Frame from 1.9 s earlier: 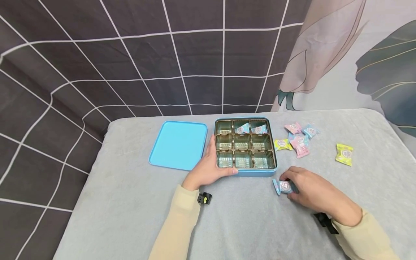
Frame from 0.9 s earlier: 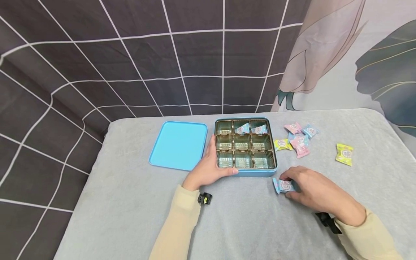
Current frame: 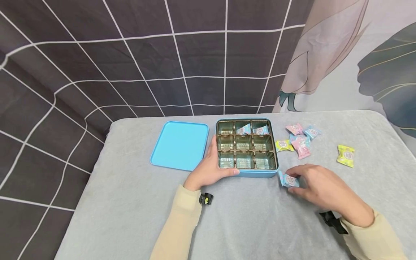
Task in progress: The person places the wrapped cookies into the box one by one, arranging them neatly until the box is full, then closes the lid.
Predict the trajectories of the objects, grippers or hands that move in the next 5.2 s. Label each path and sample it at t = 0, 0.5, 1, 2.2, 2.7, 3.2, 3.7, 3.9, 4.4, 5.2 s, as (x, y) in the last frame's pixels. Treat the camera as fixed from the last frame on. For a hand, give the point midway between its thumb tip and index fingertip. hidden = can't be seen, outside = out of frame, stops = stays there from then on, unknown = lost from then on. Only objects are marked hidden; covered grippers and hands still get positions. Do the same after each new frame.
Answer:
blue wrapped cookie: (290, 181) (289, 177) (287, 172) (276, 151) (271, 145) (265, 140) (257, 136) (254, 135) (247, 133) (238, 130)
right hand: (292, 183) (291, 179) (290, 173) (280, 153) (273, 147) (270, 141) (262, 136) (258, 135) (251, 132) (242, 130)

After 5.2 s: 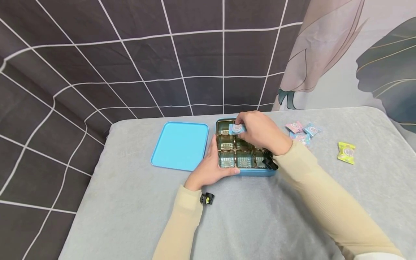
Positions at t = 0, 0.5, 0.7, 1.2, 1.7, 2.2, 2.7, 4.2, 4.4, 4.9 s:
blue wrapped cookie: (237, 129) (234, 126) (231, 125) (228, 127) (225, 128) stops
right hand: (241, 129) (239, 125) (237, 126) (234, 128) (228, 130) (228, 130) (228, 131) (231, 128) (230, 130) (227, 129)

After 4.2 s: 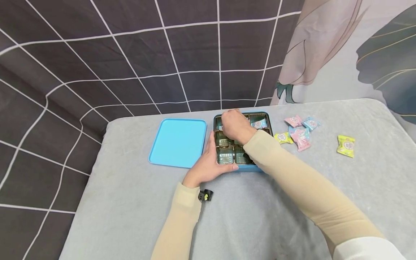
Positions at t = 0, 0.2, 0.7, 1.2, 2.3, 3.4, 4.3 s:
right hand: (229, 124) (228, 126) (225, 125) (237, 122) (265, 115) (302, 106) (320, 116)

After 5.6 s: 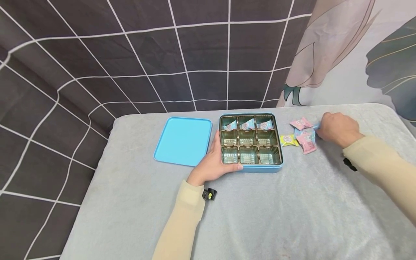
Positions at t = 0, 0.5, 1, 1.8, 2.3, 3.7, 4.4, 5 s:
blue wrapped cookie: (317, 128) (318, 129) (322, 131) (325, 126) (323, 124) (309, 119) (300, 119) (291, 121)
right hand: (332, 129) (327, 128) (334, 128) (338, 124) (335, 124) (318, 120) (310, 121) (300, 123)

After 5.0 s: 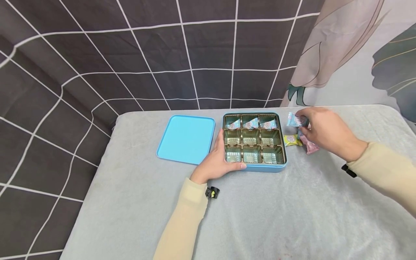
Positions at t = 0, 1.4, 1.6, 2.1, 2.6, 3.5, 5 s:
blue wrapped cookie: (296, 121) (267, 130) (263, 130) (256, 131) (248, 131) (236, 133) (229, 139)
right hand: (304, 123) (273, 132) (269, 132) (261, 134) (253, 133) (241, 136) (236, 140)

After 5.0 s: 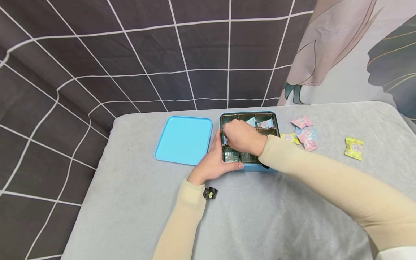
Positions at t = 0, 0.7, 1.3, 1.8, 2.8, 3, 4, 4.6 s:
right hand: (233, 140) (232, 141) (233, 138) (237, 138) (242, 128) (244, 126) (277, 124) (298, 125)

